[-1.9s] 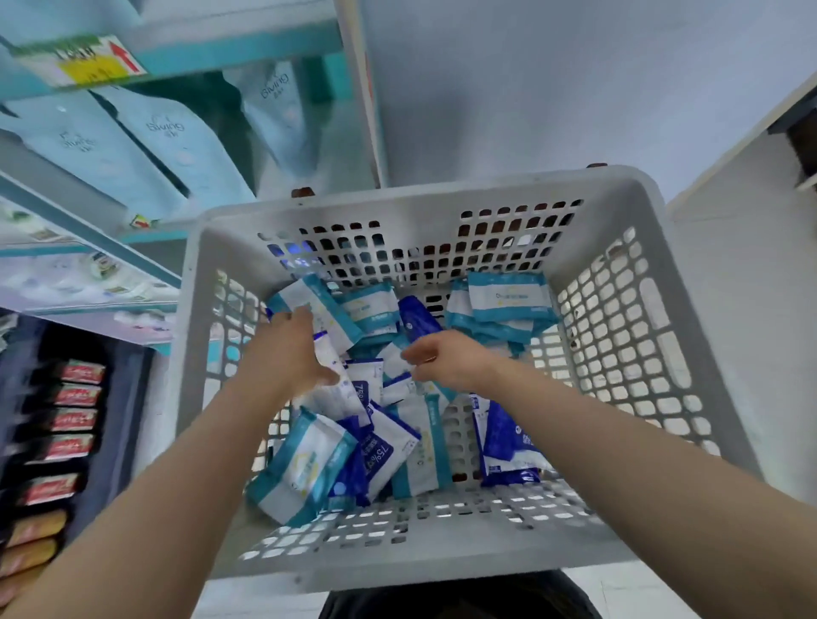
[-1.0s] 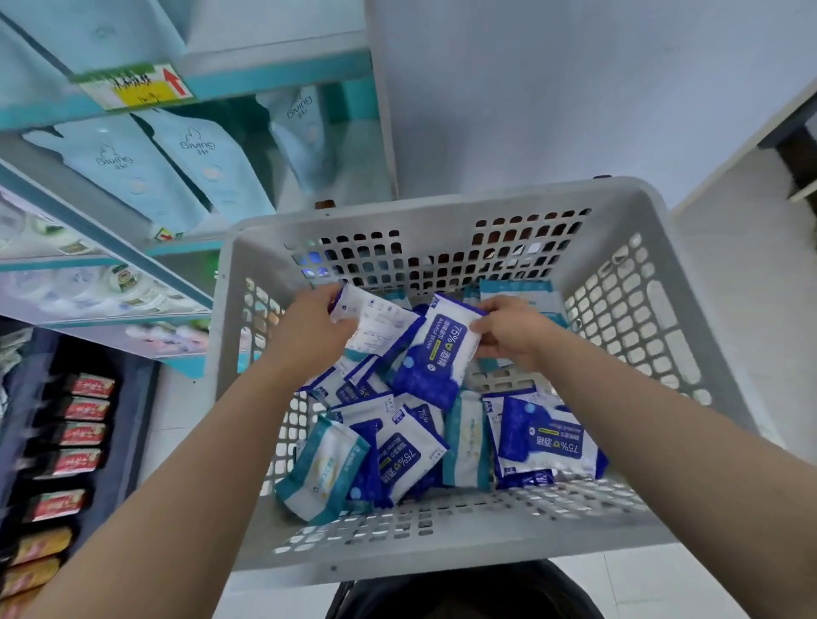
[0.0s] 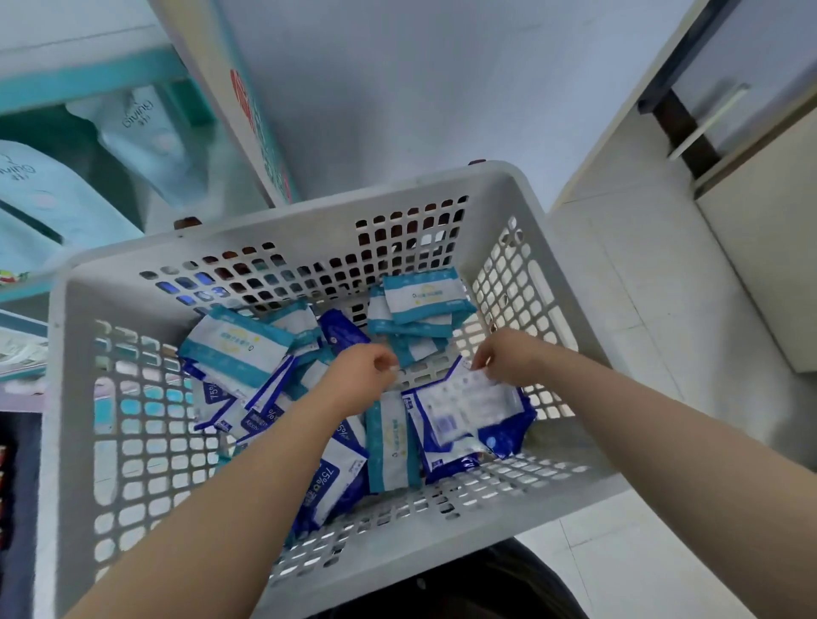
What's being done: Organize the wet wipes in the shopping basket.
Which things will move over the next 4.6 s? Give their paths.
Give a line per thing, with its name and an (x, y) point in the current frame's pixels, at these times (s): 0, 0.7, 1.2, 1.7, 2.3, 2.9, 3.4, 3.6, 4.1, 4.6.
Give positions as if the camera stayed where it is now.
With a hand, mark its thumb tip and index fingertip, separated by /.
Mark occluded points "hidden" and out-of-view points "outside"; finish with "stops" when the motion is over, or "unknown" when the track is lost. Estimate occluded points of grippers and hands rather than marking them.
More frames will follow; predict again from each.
blue alcohol wipes pack, white back: (470, 403) (481, 443) stops
teal wet wipes pack: (393, 440) (393, 325) (415, 285) (406, 283) (406, 283) hidden hidden hidden hidden hidden
teal wet wipes pack: (236, 350) (236, 350) (236, 350) (234, 336) (247, 331) (413, 292) (428, 285) (415, 291) stops
teal wet wipes pack: (296, 325) (296, 325) (296, 325) (290, 325) (340, 308) (420, 315) hidden hidden hidden hidden
blue alcohol wipes pack: hidden hidden hidden hidden hidden (240, 356) (222, 336) (216, 345) (214, 355) (387, 379)
blue alcohol wipes pack: hidden hidden hidden hidden hidden (289, 329) (289, 329) (287, 334) (284, 326) (450, 419)
left hand: (395, 370)/(395, 359) (371, 322)/(363, 316) (380, 317)/(375, 300) (267, 339)/(193, 337) (225, 307)/(200, 306) (399, 290)/(389, 288) (282, 336)/(223, 338) (276, 364)/(181, 357) (228, 352)/(191, 349) (372, 383)/(371, 359)
right hand: (491, 370)/(474, 368) (428, 349)/(434, 322) (432, 308)/(436, 288) (306, 327)/(317, 315) (372, 316)/(376, 310) (437, 298)/(440, 285) (382, 296)/(372, 286) (321, 324)/(321, 318) (302, 330)/(295, 318) (481, 378)/(457, 380)

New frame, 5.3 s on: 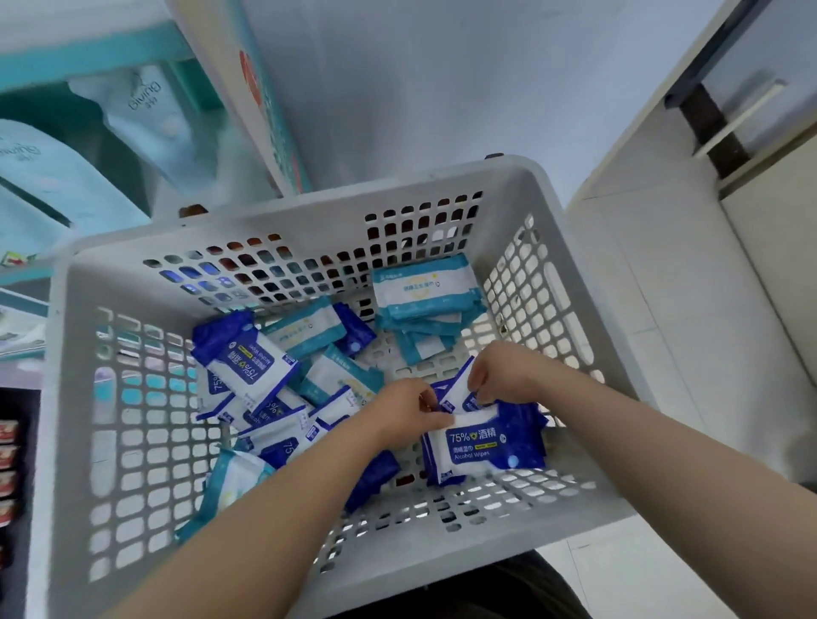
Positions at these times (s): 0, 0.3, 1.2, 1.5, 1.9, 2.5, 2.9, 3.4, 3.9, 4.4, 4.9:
blue alcohol wipes pack: (249, 360) (245, 349) (317, 349) (358, 371) (488, 447) hidden hidden hidden hidden hidden hidden
blue alcohol wipes pack: (220, 329) (220, 329) (250, 342) (238, 315) (442, 395) (496, 442) stops
blue alcohol wipes pack: hidden hidden (265, 403) (265, 403) (265, 403) (265, 403) (264, 400) (263, 395) (257, 347) (388, 299) (423, 277)
blue alcohol wipes pack: (356, 434) (356, 434) (356, 434) (356, 434) (356, 434) (356, 434) (356, 434) (364, 442) (366, 378) (433, 271) hidden
left hand: (452, 417)/(435, 406) (264, 353)/(236, 347) (262, 366)/(221, 361) (244, 320)/(232, 321) (427, 413)/(433, 386) (474, 420)/(461, 410) (299, 360)/(282, 349) (265, 407)/(245, 401) (237, 343)/(228, 339) (362, 311)/(362, 310) (381, 291)/(363, 302)
right hand: (482, 395)/(477, 389) (357, 346)/(349, 340) (351, 348)/(346, 334) (397, 361)/(380, 352) (491, 362)/(480, 350) (514, 416)/(505, 390) (383, 363)/(378, 349) (348, 427)/(342, 397) (368, 357)/(380, 346) (454, 283)/(459, 271) (451, 297)/(442, 273)

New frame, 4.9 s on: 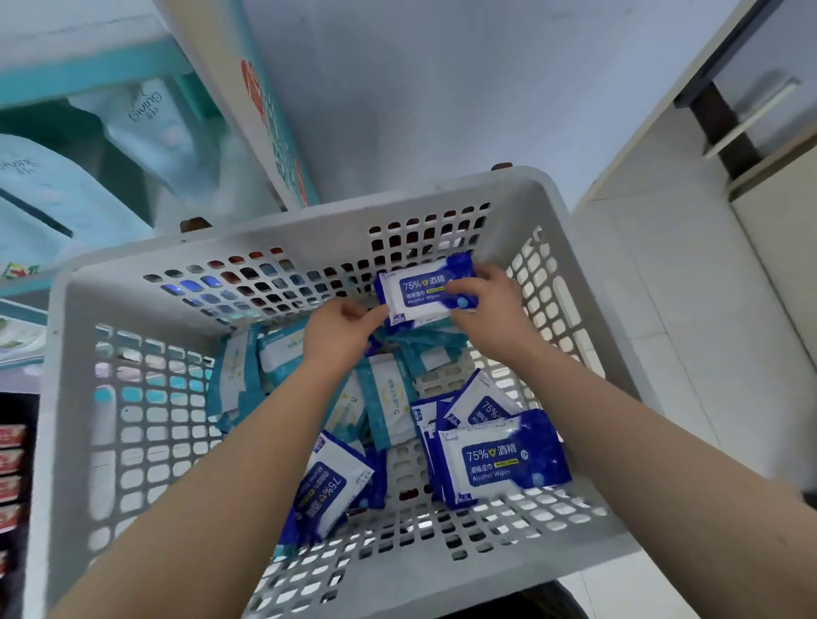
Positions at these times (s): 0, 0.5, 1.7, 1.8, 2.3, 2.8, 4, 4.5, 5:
blue alcohol wipes pack: (428, 290) (423, 296) (417, 370) (425, 375) (485, 459) (489, 472) stops
blue alcohol wipes pack: hidden hidden (411, 326) (426, 333) (477, 425) stops
teal wet wipes pack: (283, 347) (283, 347) (283, 347) (283, 347) (283, 347) (283, 347) (277, 326) (333, 320) (321, 325)
teal wet wipes pack: (388, 398) (388, 398) (388, 398) (388, 398) (388, 398) (388, 398) (337, 402) (414, 322) (435, 297)
left hand: (385, 304)/(367, 315) (399, 305)/(391, 309) (392, 360)/(392, 345) (400, 368)/(401, 351) (455, 458)/(434, 447) (330, 367)/(316, 358) (293, 359)/(271, 347) (317, 346)/(322, 325) (310, 344)/(313, 328)
right hand: (457, 309)/(448, 285) (457, 305)/(446, 284) (439, 337)/(438, 325) (447, 347)/(444, 342) (504, 433)/(490, 420) (400, 368)/(408, 348) (352, 406)/(363, 383) (445, 313)/(453, 317) (459, 297)/(458, 288)

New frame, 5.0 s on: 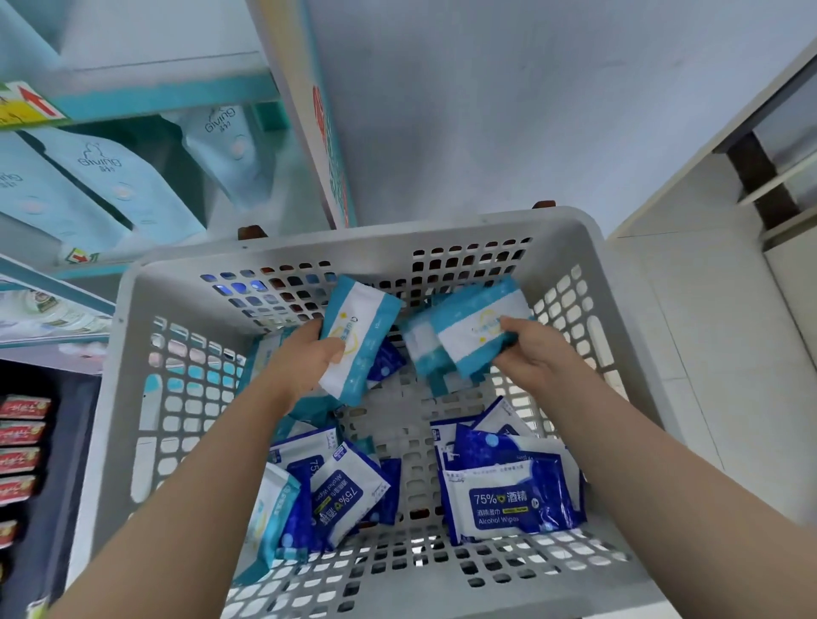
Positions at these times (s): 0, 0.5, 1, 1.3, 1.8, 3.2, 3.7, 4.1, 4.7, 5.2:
teal wet wipes pack: (359, 338) (457, 323) stops
teal wet wipes pack: (479, 325) (482, 342) hidden hidden hidden hidden hidden hidden hidden hidden
blue alcohol wipes pack: (386, 362) (386, 362) (386, 362) (386, 362) (353, 348) (388, 433) stops
teal wet wipes pack: hidden hidden hidden (334, 378) (314, 386) (262, 358) (298, 378) (284, 347) (330, 360) (351, 345)
teal wet wipes pack: hidden hidden hidden hidden (348, 391) (287, 321) (342, 349) (356, 355) (371, 338) (373, 373)
left hand: (347, 355)/(349, 340) (433, 330)/(420, 300) (406, 321)/(382, 319) (327, 379)/(308, 355) (308, 391)/(299, 372) (249, 355)/(244, 355) (291, 381)/(287, 357) (236, 336)/(239, 328) (315, 347)/(297, 343) (327, 357)/(302, 345)
right hand: (491, 325)/(489, 315) (492, 323)/(490, 346) (467, 343)/(471, 356) (410, 358)/(401, 356) (357, 364)/(355, 338) (363, 404)/(366, 391) (330, 373)/(337, 362) (368, 369)/(359, 358) (367, 366)/(361, 357) (385, 391)/(387, 400)

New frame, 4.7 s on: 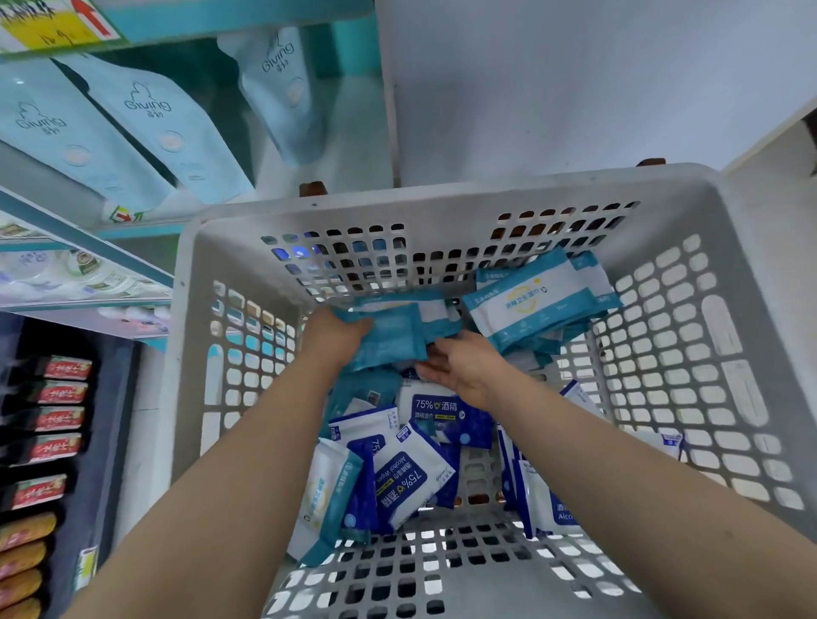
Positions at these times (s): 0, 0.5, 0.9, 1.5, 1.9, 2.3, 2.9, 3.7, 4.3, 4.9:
blue alcohol wipes pack: (444, 413) (444, 413) (433, 396) (474, 441) (489, 470) (488, 463) stops
teal wet wipes pack: (387, 334) (409, 319) (409, 323) (409, 323) (409, 323) (409, 323) (409, 323) (420, 317) hidden hidden
teal wet wipes pack: (428, 313) (428, 350) (428, 350) (428, 350) (428, 350) (428, 350) hidden hidden hidden hidden
teal wet wipes pack: hidden hidden hidden hidden (425, 454) (420, 459) (430, 374) (487, 298) (442, 309) (433, 309)
blue alcohol wipes pack: hidden hidden (330, 343) (330, 343) (330, 343) (330, 343) (330, 343) (330, 343) (330, 343) (360, 343)
blue alcohol wipes pack: (408, 475) (408, 475) (408, 475) (408, 475) (392, 475) (380, 471) (361, 470) stops
left hand: (372, 320)/(350, 315) (384, 331)/(356, 317) (361, 394)/(341, 378) (406, 419)/(386, 375) (385, 466)/(362, 440) (378, 459)/(376, 415) (365, 433)/(356, 415) (428, 346)/(406, 303) (399, 331)/(389, 314) (352, 357)/(326, 337)
right hand: (428, 342)/(420, 332) (446, 370)/(446, 379) (441, 395)/(441, 385) (471, 422)/(466, 382) (486, 432)/(501, 434) (433, 436)/(421, 408) (459, 339)/(457, 328) (506, 316)/(507, 280) (484, 320)/(477, 285) (387, 347)/(383, 327)

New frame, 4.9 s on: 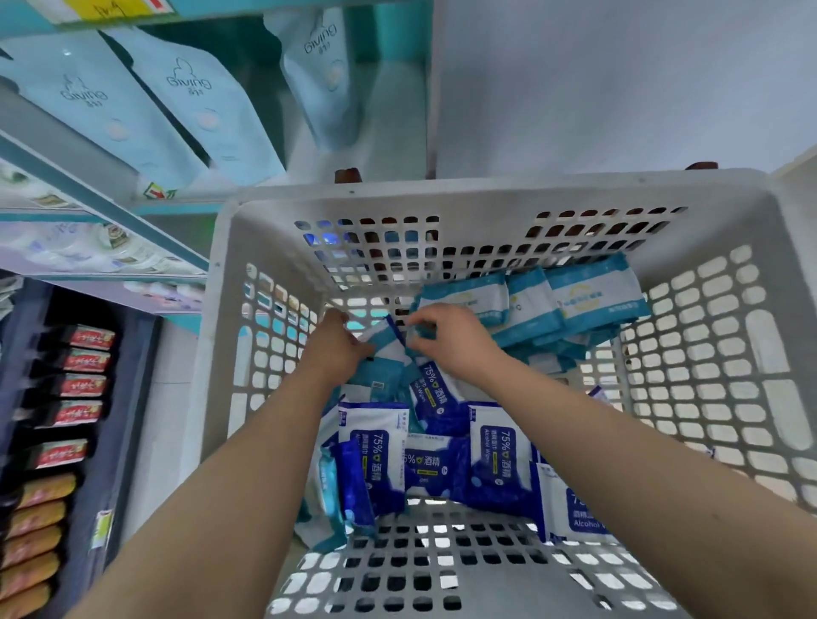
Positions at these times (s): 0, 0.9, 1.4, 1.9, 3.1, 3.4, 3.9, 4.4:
blue alcohol wipes pack: (383, 334) (382, 327) (459, 355) (484, 490) (472, 577) (472, 577) hidden hidden
blue alcohol wipes pack: (437, 393) (437, 393) (437, 393) (437, 393) (451, 355) (473, 448) (481, 468) (481, 468)
teal wet wipes pack: (374, 380) (381, 381) (385, 381) (385, 377) (384, 377) (383, 375) (398, 328) (441, 313)
teal wet wipes pack: (393, 352) (396, 360) (368, 358) (374, 357) (369, 357) (376, 352) (371, 279) (396, 339)
left hand: (374, 347)/(348, 326) (372, 354)/(346, 324) (370, 374)/(355, 369) (362, 376)/(348, 361) (357, 375)/(345, 361) (359, 366)/(347, 351) (374, 303)/(363, 300) (402, 354)/(385, 326)
right hand: (410, 340)/(407, 320) (408, 320)/(402, 324) (473, 338)/(465, 314) (485, 440)/(475, 428) (459, 361)/(456, 301) (487, 440)/(465, 392) (443, 348)/(448, 320) (467, 311)/(476, 299)

